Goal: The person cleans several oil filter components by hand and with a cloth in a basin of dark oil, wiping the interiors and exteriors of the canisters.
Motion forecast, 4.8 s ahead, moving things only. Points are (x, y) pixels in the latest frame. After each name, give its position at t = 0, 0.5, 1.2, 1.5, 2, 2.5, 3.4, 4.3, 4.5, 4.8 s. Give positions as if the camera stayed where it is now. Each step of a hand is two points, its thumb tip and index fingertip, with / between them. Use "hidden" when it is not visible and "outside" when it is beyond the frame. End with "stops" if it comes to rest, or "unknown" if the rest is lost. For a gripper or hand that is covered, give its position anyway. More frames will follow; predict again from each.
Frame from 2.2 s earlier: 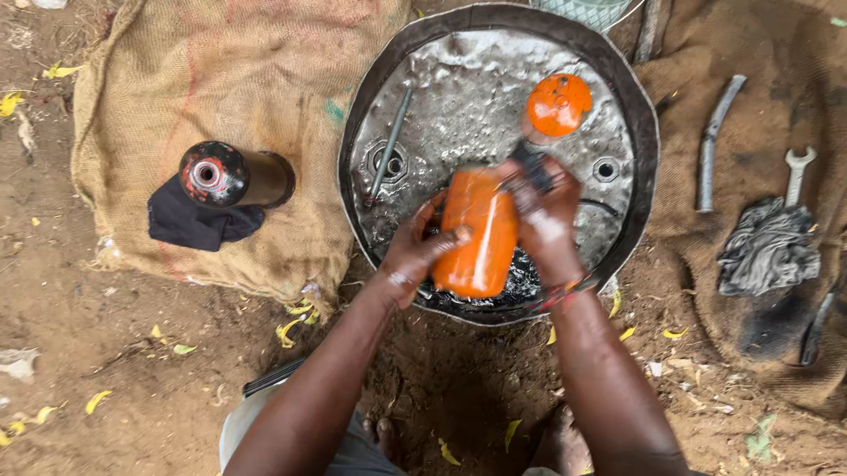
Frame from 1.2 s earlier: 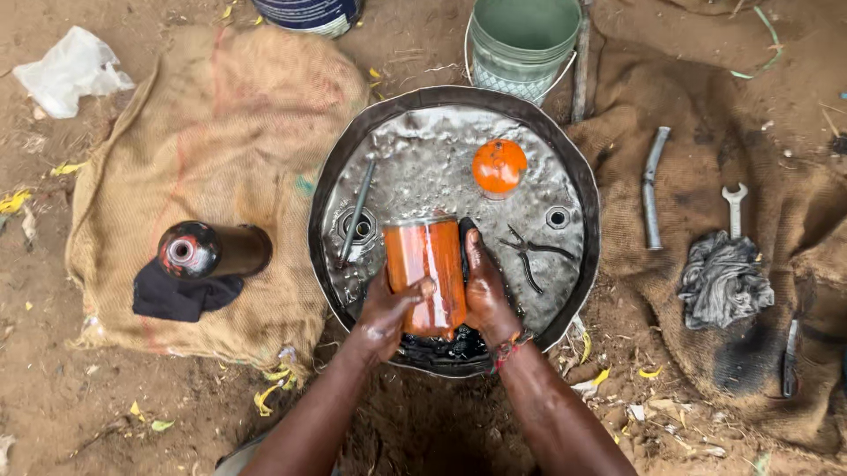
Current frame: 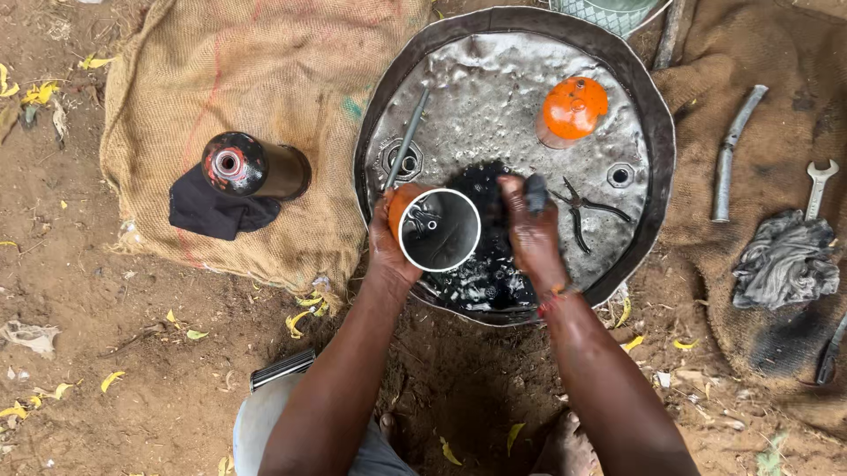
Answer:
orange filter canister: (431, 226) (417, 238) (427, 229) (443, 224) (443, 227) (474, 244) (469, 232) (473, 267) (471, 264) (471, 271)
dark oil-soaked cloth: (535, 194) (493, 236) (551, 221) (514, 188) (446, 180) (470, 194) (507, 216) hidden hidden hidden
left hand: (388, 191)/(424, 192) (372, 200)/(408, 197) (381, 197)/(410, 196) (393, 203)/(422, 199) (399, 205)/(431, 201) (440, 207)/(445, 214) (423, 212)/(439, 211) (456, 227)/(457, 225) (452, 225)/(453, 214) (454, 219)/(457, 213)
right hand: (495, 199)/(492, 193) (479, 245)/(479, 224) (561, 199)/(554, 192) (517, 159)/(511, 156) (429, 187)/(430, 172) (438, 263)/(438, 235) (510, 242)/(525, 194) (471, 286)/(470, 276) (478, 275)/(463, 254) (479, 286)/(467, 260)

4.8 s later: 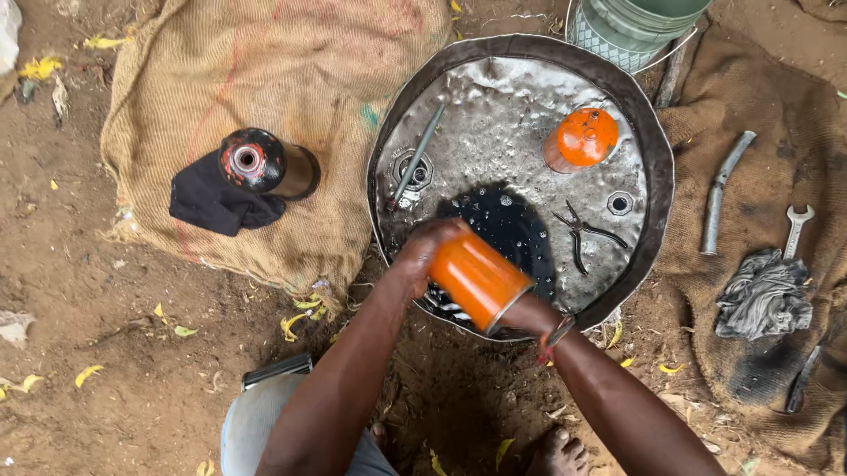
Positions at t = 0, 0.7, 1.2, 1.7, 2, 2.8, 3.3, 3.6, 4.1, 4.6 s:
orange filter canister: (478, 279) (485, 246) (476, 246) (463, 245) (458, 253) (457, 256) (444, 211) (438, 204) (420, 210) (310, 242)
dark oil-soaked cloth: hidden hidden hidden hidden hidden hidden (518, 247) (525, 261) (495, 263) hidden
left hand: (466, 227)/(466, 221) (447, 218)/(431, 201) (413, 212)/(435, 206) (420, 215)/(426, 195) (419, 210)/(416, 208) (435, 225)/(431, 205) (437, 213)/(383, 174) (449, 221)/(389, 167) (437, 226)/(376, 169) (319, 268)/(267, 209)
right hand: (479, 295)/(467, 269) (485, 248)/(461, 221) (476, 252)/(453, 230) (473, 248)/(444, 233) (449, 263)/(437, 239) (438, 279)/(433, 256) (498, 249)/(486, 227) (497, 245)/(495, 243) (476, 275)/(484, 250) (479, 279)/(482, 246)

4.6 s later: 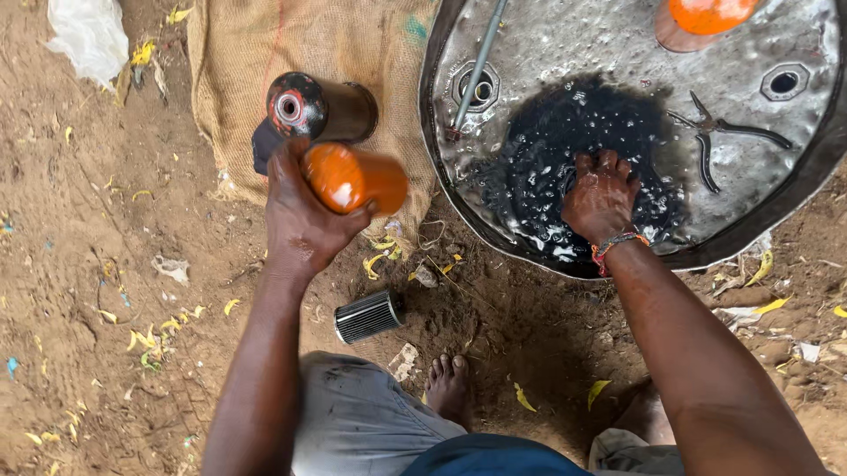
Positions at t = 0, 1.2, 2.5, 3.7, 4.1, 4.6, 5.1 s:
orange filter canister: (353, 180) (373, 187) (368, 192) stops
orange filter canister with worn paint: (704, 19) (704, 19) (704, 19) (477, 145) (494, 161) (515, 183) (548, 205)
dark oil-soaked cloth: hidden (567, 174) (603, 192) hidden (583, 184) (534, 135) (592, 147)
left hand: (369, 205)/(308, 149) (389, 222)/(348, 154) (481, 211)/(460, 153) (437, 135)/(475, 119) (448, 138)/(490, 127) (483, 155)/(529, 148) (529, 189)/(547, 170)
right hand: (576, 201)/(582, 160) (552, 198)/(560, 166) (635, 106)/(689, 78) (527, 235)/(545, 182) (577, 191)/(584, 175) (543, 114)/(536, 87) (588, 129)/(595, 119)

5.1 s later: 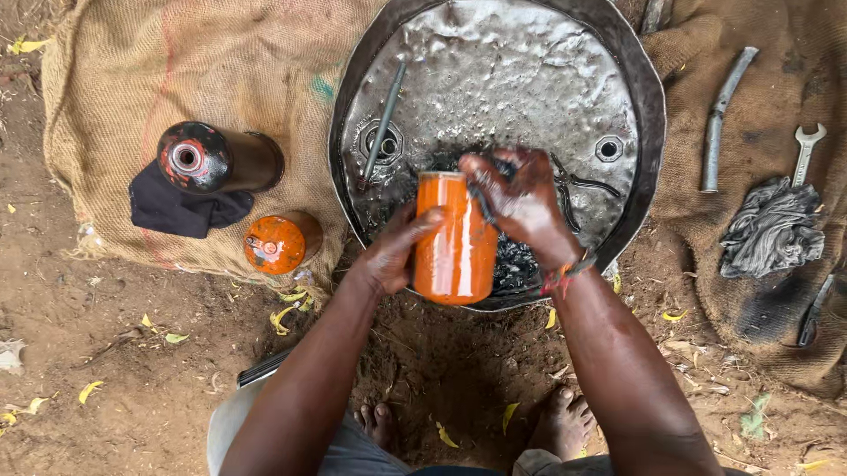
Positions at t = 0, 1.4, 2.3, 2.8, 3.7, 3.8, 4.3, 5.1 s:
orange filter canister with worn paint: (455, 238) (468, 244) (437, 211) (445, 225) (426, 193) (410, 186) (386, 174) (458, 199)
dark oil-soaked cloth: (488, 188) (509, 181) (463, 170) (475, 164) (482, 193) (481, 183) (456, 213) (511, 173)
left hand: (441, 225)/(450, 209) (479, 246)/(471, 200) (447, 198)/(419, 167) (432, 207)/(432, 188) (387, 176)/(430, 167) (367, 167)/(419, 161) (365, 173)/(376, 161) (466, 258)/(444, 158)
right hand: (480, 174)/(484, 166) (484, 161)/(487, 171) (450, 162)/(451, 144) (485, 143)/(451, 140) (486, 167)/(465, 164) (496, 163)/(462, 157) (478, 169)/(445, 168) (490, 166)/(474, 156)

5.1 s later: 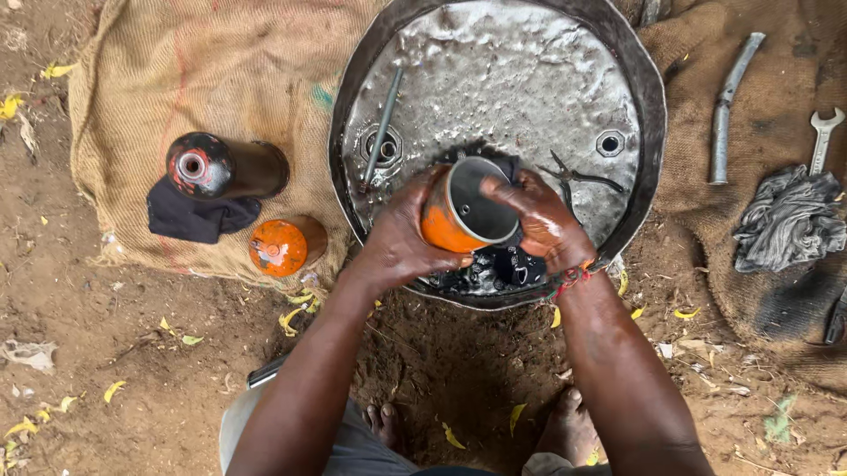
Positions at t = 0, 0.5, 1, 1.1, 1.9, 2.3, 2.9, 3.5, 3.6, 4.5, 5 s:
orange filter canister with worn paint: (467, 206) (390, 198) (403, 211) (402, 211) (405, 211) (405, 215) (434, 212) (427, 227) (432, 228) (445, 197) (422, 214)
dark oil-soaked cloth: (510, 178) (497, 199) (489, 212) (487, 215) (497, 200) hidden hidden hidden hidden hidden hidden
left hand: (471, 264)/(448, 167) (327, 171)/(385, 157) (339, 184)/(383, 179) (344, 183)/(386, 177) (369, 184)/(366, 203) (382, 186)/(363, 207) (405, 190)/(405, 171) (415, 197)/(409, 187) (414, 195)/(387, 188) (410, 193)/(391, 180) (410, 203)/(387, 193)
right hand: (493, 173)/(478, 164) (464, 190)/(464, 199) (476, 241)/(474, 217) (488, 223)/(487, 204) (494, 226)/(484, 192) (444, 241)/(439, 222) (432, 208)/(414, 197) (414, 227)/(409, 205) (415, 241)/(401, 209) (451, 205)/(424, 197) (398, 230)/(396, 206)

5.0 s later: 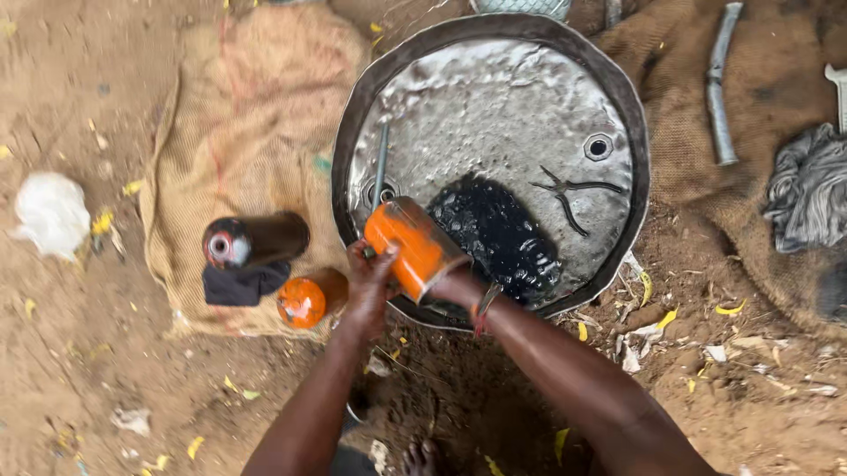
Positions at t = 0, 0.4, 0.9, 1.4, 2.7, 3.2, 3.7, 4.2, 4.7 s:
orange filter canister with worn paint: (414, 247) (425, 219) (429, 224) (434, 226) (418, 219) (420, 216) (426, 208) (438, 211) (473, 214)
dark oil-soaked cloth: hidden hidden hidden hidden hidden hidden (533, 179) (504, 160) (444, 145)
left hand: (397, 240)/(381, 232) (389, 194)/(398, 174) (400, 202)/(412, 177) (418, 204)/(407, 179) (363, 201)/(412, 183) (361, 197)/(407, 178) (363, 186)/(417, 167) (409, 193)/(415, 183) (480, 233)/(461, 196)
right hand: (400, 265)/(396, 242) (427, 239)/(408, 219) (429, 231)/(417, 210) (422, 230)/(414, 205) (482, 233)/(480, 222) (490, 232)/(482, 221) (567, 144)/(538, 131) (483, 150)/(480, 127) (420, 144)/(429, 152)

